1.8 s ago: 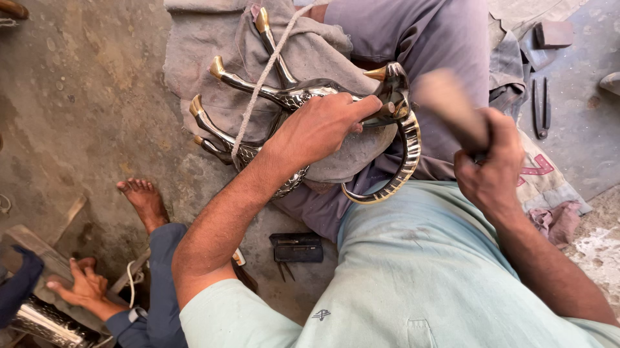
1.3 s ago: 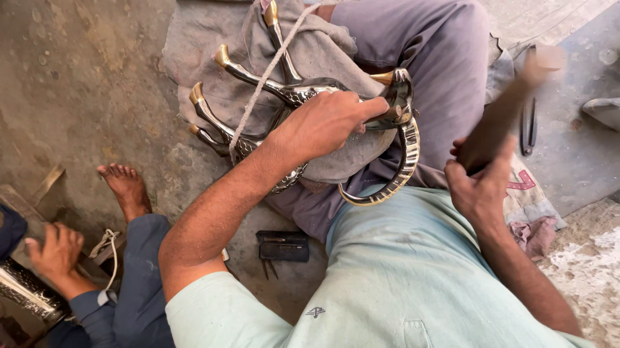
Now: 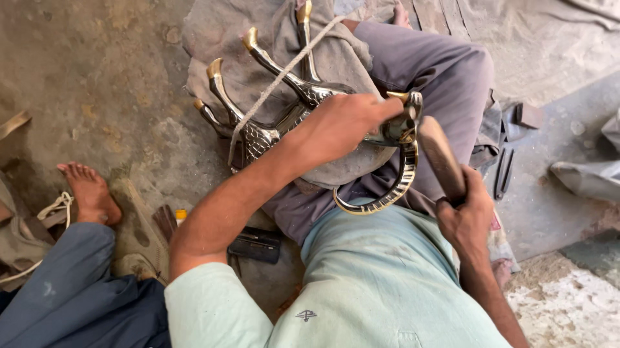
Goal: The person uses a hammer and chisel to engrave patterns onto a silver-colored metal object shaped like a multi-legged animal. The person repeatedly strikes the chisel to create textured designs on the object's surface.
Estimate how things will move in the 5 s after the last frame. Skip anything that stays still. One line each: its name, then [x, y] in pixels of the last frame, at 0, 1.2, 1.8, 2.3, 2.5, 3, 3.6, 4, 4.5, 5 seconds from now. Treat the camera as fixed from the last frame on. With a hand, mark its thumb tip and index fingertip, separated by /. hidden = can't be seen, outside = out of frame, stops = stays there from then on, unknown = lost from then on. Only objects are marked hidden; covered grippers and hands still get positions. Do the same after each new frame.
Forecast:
wooden mallet bar: [444, 164] [450, 80] [444, 71] [438, 57] [433, 51] [439, 74] [443, 81] [451, 75] [504, 95] [508, 105]
small rod-shaped chisel: [389, 109] hidden hidden [343, 117] [342, 116] [338, 111] [332, 104] [328, 99] [383, 104] [308, 117]
left hand: [378, 115]/[391, 106] [343, 117]/[340, 106] [346, 118]/[342, 105] [339, 120]/[340, 104] [341, 116]/[340, 106] [343, 115]/[341, 97] [354, 109]/[360, 88] [349, 107]/[339, 92] [362, 109]/[380, 93] [328, 120]/[317, 103]
right hand: [445, 195]/[458, 163] [475, 73]/[463, 53] [464, 63]/[454, 45] [454, 49]/[455, 49] [451, 42]/[451, 42] [460, 51]/[459, 47] [493, 72]/[490, 66] [509, 89]/[497, 78] [502, 115]/[508, 97] [476, 141]/[498, 125]

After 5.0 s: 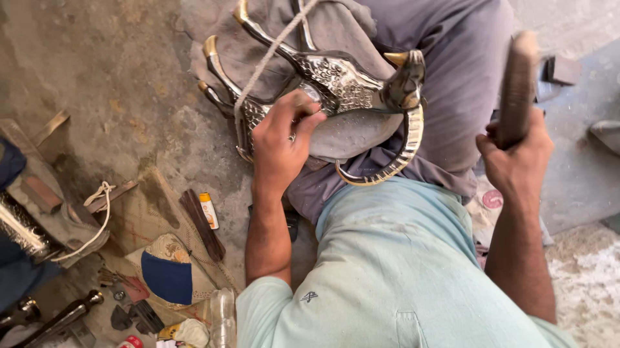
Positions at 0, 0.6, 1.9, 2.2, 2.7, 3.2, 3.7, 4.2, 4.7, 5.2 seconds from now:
wooden mallet bar: [516, 97] [469, 120] [425, 6] [430, 2] outside [438, 25] outside [440, 46] [430, 105] [411, 128]
small rod-shaped chisel: [300, 112] [244, 128] [329, 64] [333, 63] [337, 59] [341, 64] [339, 66] [288, 96] [233, 117] [266, 72]
silver horned animal statue: [308, 97] [308, 97] [308, 97] [308, 97] [308, 97] [308, 97] [308, 97] [308, 97] [308, 115] [306, 117]
left hand: [321, 115]/[309, 98] [267, 130]/[253, 120] [335, 84]/[323, 56] [337, 84]/[327, 50] [339, 83]/[331, 50] [342, 86]/[337, 50] [341, 86]/[334, 50] [308, 87]/[295, 70] [252, 117]/[238, 109] [281, 82]/[268, 68]
right hand: [480, 135]/[505, 117] [442, 135]/[461, 130] [477, 21]/outside [474, 27]/outside [477, 26]/outside [481, 45]/outside [474, 45]/outside [465, 72]/[471, 27] [421, 145]/[410, 114] [400, 168]/[401, 137]

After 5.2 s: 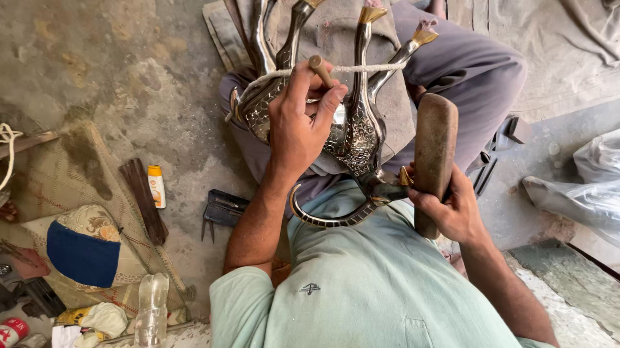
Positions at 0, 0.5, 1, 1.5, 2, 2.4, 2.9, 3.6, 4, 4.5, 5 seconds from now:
wooden mallet bar: [433, 162] [499, 55] outside outside outside outside [500, 16] [441, 31] [447, 25] [452, 36] [461, 31]
small rod-shaped chisel: [325, 74] [348, 72] [359, 60] [361, 60] [363, 60] [366, 66] [350, 61] [356, 76] [361, 77] [366, 76] [363, 81]
left hand: [340, 91]/[327, 70] [366, 84]/[348, 63] [375, 77]/[360, 57] [375, 75]/[360, 60] [377, 78]/[362, 58] [381, 81]/[366, 63] [368, 77]/[352, 57] [372, 86]/[357, 76] [377, 88]/[361, 75] [380, 87]/[366, 67] [381, 94]/[366, 83]
right hand: [417, 197]/[419, 167] [477, 117]/[518, 51] [503, 28]/outside outside [514, 5]/outside [541, 18]/outside [581, 36]/outside [491, 27]/outside [499, 11]/outside [506, 47]/[496, 0] [523, 46]/[505, 3]

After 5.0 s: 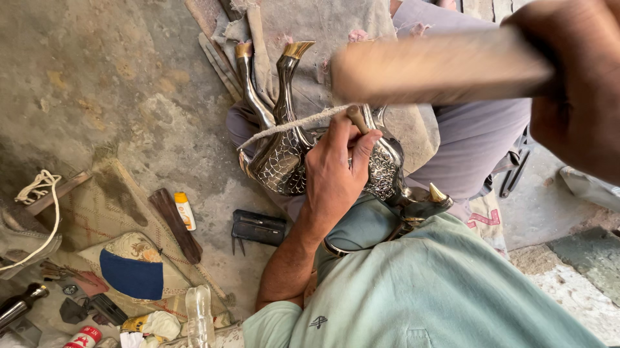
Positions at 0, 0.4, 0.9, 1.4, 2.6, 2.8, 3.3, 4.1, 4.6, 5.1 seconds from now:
wooden mallet bar: [465, 66] [498, 89] [501, 69] [464, 47] [433, 44] [423, 70] [429, 71] [476, 59] [427, 65] [425, 108]
small rod-shaped chisel: [358, 120] [392, 120] [334, 131] [342, 129] [345, 130] [346, 132] [347, 133] [350, 127] [376, 137] hidden
left hand: [379, 132]/[363, 121] [397, 136]/[393, 105] [353, 137]/[337, 120] [362, 137]/[347, 124] [364, 138]/[350, 128] [365, 138]/[351, 127] [364, 140]/[351, 129] [367, 142]/[355, 124] [381, 151]/[377, 126] [380, 153]/[377, 128]
right hand: [538, 83]/[515, 39] [566, 86]/[555, 45] [597, 92]/[546, 46] [501, 76]/[457, 35] [478, 62]/[452, 5] [482, 53]/[451, 23] [488, 66]/[467, 29] [519, 88]/[522, 46] [472, 102]/[476, 56] [481, 103]/[479, 65]

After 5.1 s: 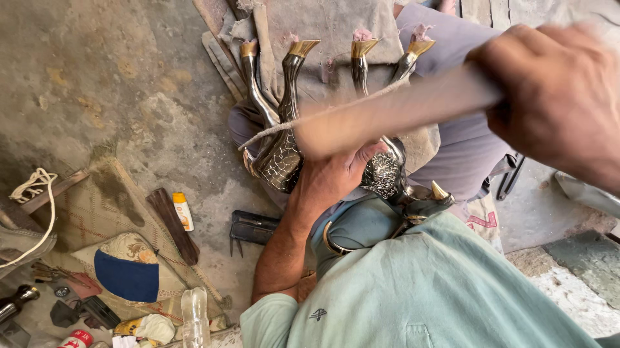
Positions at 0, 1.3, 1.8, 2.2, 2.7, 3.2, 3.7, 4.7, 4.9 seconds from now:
wooden mallet bar: [426, 104] [431, 104] [422, 95] [421, 102] [422, 110] [450, 78] [460, 62] [482, 41] [497, 29]
small rod-shaped chisel: hidden [373, 143] [376, 136] [373, 140] [373, 140] [378, 134] [372, 123] [392, 108] [396, 106]
left hand: [381, 150]/[378, 125] [382, 150]/[383, 130] [381, 146]/[381, 125] [379, 147]/[381, 127] [378, 146]/[378, 126] [373, 145]/[376, 119] [382, 140]/[371, 113] [392, 132]/[391, 94] [394, 133]/[390, 99]
right hand: [481, 100]/[480, 61] [499, 114]/[502, 69] [461, 118]/[488, 78] [469, 127]/[489, 87] [486, 125]/[497, 83] [477, 130]/[496, 83] [467, 113]/[516, 65] [471, 100]/[490, 62] [480, 90]/[499, 50]

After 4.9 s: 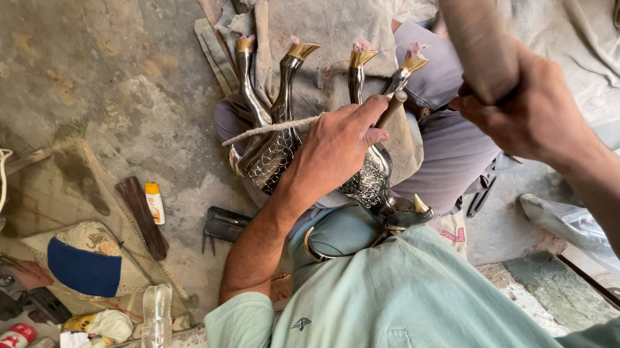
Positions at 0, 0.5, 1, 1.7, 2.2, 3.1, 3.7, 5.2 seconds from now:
wooden mallet bar: [481, 50] [433, 92] [432, 93] [431, 95] [433, 85] [446, 105] [493, 71] [447, 73]
small rod-shaped chisel: [390, 110] [385, 124] [387, 126] [387, 129] [390, 121] [377, 125] [332, 108] [352, 112]
left hand: [386, 136]/[385, 103] [385, 138]/[385, 110] [384, 141]/[387, 112] [386, 141]/[390, 115] [382, 141]/[390, 111] [378, 130]/[376, 112] [352, 120]/[336, 109] [365, 120]/[351, 110]
right hand: [465, 104]/[483, 69] [480, 105]/[480, 77] [474, 105]/[474, 78] [476, 110]/[479, 75] [477, 114]/[494, 80] [500, 121]/[510, 95] [521, 121]/[543, 72] [515, 84]/[476, 28]

